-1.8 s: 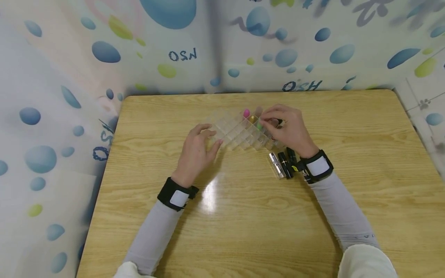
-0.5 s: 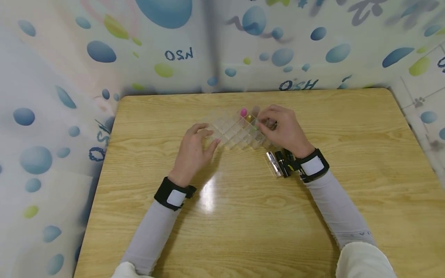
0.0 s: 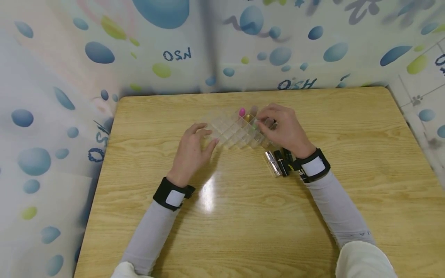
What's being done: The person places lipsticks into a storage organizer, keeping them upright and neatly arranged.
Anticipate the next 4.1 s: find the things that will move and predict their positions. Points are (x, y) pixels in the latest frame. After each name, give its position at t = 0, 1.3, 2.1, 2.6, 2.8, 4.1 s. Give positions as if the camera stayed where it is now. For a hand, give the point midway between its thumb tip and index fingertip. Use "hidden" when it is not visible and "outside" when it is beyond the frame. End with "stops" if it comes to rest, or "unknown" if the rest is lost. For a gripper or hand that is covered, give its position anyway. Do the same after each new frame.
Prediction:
silver lipstick: (273, 164) (273, 160) (269, 164) (264, 164) (261, 163) (248, 157)
left hand: (211, 137) (229, 148) (238, 163) (237, 164) (238, 164) (237, 159)
right hand: (253, 123) (266, 165) (266, 168) (261, 167) (257, 166) (250, 160)

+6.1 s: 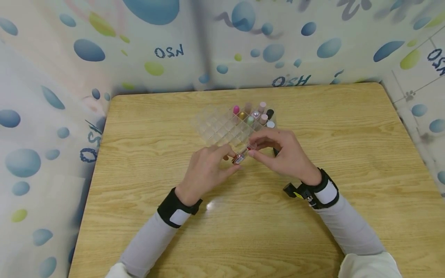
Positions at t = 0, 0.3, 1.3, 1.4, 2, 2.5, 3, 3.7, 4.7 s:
silver lipstick: (241, 156) (244, 152) (256, 128) (257, 127) (257, 125) (257, 125) (256, 127) (255, 130) (256, 132)
left hand: (233, 164) (232, 160) (205, 137) stops
right hand: (246, 149) (248, 146) (257, 124) (256, 122) (255, 119) (255, 121) (254, 124) (252, 129) (251, 130)

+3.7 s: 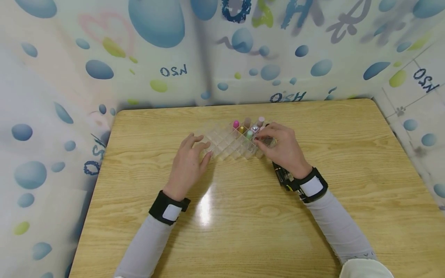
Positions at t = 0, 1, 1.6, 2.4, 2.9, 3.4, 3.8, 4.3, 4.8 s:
black lipstick with gold band: (279, 175) (279, 175) (279, 175) (279, 175) (279, 170) (277, 170) (272, 176) (262, 177) (252, 175)
left hand: (206, 148) (207, 148) (207, 148) (211, 150) (227, 166) (233, 175) (233, 177) (239, 178) (239, 177)
right hand: (252, 140) (251, 141) (251, 142) (273, 143) (273, 166) (271, 171) (266, 178) (256, 180) (247, 177)

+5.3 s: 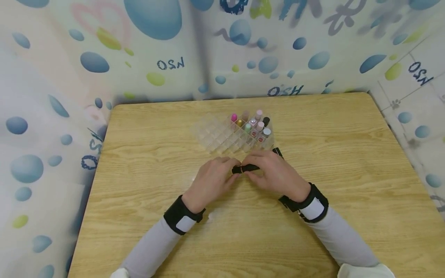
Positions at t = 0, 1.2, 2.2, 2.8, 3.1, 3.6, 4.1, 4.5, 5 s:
black lipstick with gold band: (244, 168) (241, 167) (229, 145) (223, 134) (221, 127) (219, 118) (220, 113) (220, 114) (220, 117)
left hand: (236, 170) (236, 172) (205, 144) stops
right hand: (240, 171) (237, 167) (225, 142) (218, 129) (216, 122) (214, 111) (213, 108) (214, 109) (214, 113)

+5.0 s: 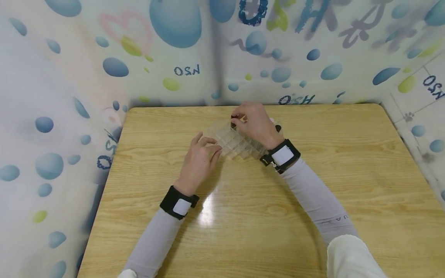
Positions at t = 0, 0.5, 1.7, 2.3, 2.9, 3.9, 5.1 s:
black lipstick with clear base: hidden hidden hidden hidden (291, 167) (291, 164) (277, 171)
left hand: (217, 150) (217, 150) (218, 150) (218, 149) (233, 157) (244, 175) (247, 173)
right hand: (228, 118) (227, 122) (229, 123) (244, 141) (280, 151) (285, 169) (271, 173)

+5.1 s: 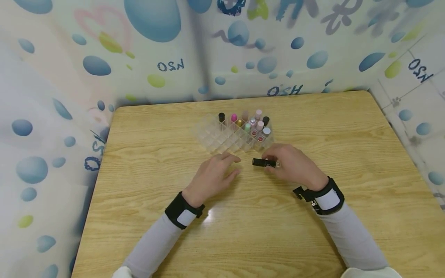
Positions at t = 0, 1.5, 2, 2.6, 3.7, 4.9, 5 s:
black lipstick with clear base: (265, 163) (248, 165) (245, 167) (247, 158) (233, 132) (226, 118) (225, 119)
left hand: (236, 167) (239, 172) (240, 174) (229, 159) (206, 145) stops
right hand: (260, 165) (245, 166) (243, 166) (245, 157) (228, 128) (221, 113) (220, 114)

